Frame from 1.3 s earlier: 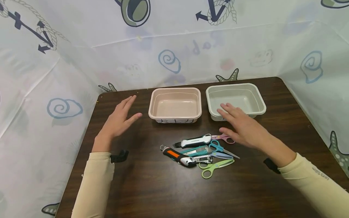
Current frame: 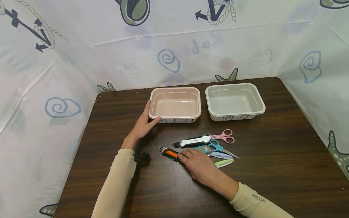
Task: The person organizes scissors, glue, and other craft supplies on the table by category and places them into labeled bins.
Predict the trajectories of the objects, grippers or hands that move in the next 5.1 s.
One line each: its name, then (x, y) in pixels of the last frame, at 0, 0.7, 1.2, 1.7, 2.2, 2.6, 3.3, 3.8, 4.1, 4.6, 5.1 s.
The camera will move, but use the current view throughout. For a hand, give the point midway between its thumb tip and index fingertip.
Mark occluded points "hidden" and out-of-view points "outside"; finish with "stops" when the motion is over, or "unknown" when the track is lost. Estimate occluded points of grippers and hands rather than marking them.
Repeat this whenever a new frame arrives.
orange and black utility knife: (177, 156) (183, 149) (190, 115) (185, 114) (177, 114) stops
right hand: (178, 159) (187, 150) (192, 118) (184, 112) (174, 116) (173, 117) (189, 141) (196, 159) (195, 159) (196, 159) (201, 158)

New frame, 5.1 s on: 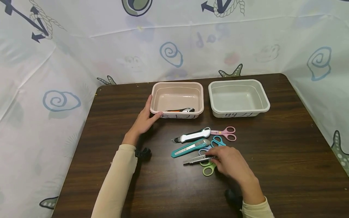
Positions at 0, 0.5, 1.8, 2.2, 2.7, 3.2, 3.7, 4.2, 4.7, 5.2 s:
silver utility knife: (200, 159) (202, 127) hidden hidden hidden hidden hidden hidden hidden hidden
teal utility knife: (190, 148) (190, 148) (190, 148) (190, 148) (190, 148) (190, 148) (190, 150) (191, 153) (191, 147) (192, 124)
right hand: (203, 156) (204, 130) (179, 112) (178, 113) (181, 114) (189, 144) (192, 147) (192, 150) (193, 145) (196, 126)

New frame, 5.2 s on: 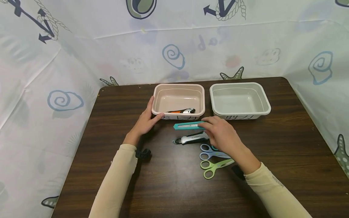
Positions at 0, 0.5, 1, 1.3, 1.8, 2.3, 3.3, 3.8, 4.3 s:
teal utility knife: (194, 125) (191, 113) (184, 111) (180, 112) hidden hidden (191, 113) stops
right hand: (197, 127) (193, 115) (186, 111) (182, 112) (181, 114) (181, 116) (191, 135) (193, 137) (194, 139)

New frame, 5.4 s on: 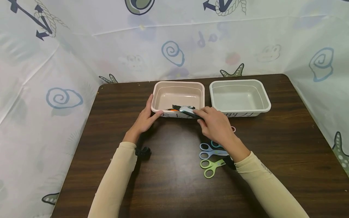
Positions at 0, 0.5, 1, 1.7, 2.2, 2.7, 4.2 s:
white and black utility knife: (190, 112) (185, 108) (181, 108) (182, 100) stops
right hand: (192, 116) (184, 108) (177, 109) (181, 113) (195, 134) (210, 159) (214, 166)

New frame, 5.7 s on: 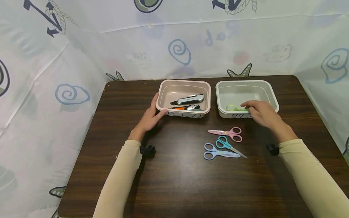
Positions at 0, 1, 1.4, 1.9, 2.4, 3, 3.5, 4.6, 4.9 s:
pale blue scissors: (219, 153) (219, 153) (219, 153) (218, 153) (218, 154) (218, 158) (218, 151) (241, 107) (238, 109)
right hand: (241, 105) (236, 109) (216, 145) (214, 153) (215, 152) (216, 155) (218, 150) (233, 108) (232, 109)

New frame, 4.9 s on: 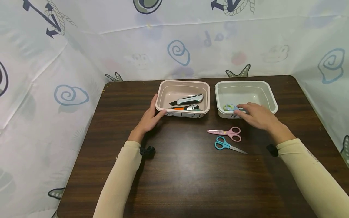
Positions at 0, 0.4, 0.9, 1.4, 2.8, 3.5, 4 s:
turquoise scissors: (228, 146) (228, 146) (228, 146) (228, 146) (228, 158) (240, 137) (250, 108)
right hand: (231, 109) (233, 109) (234, 117) (227, 146) (225, 161) (232, 141) (245, 110)

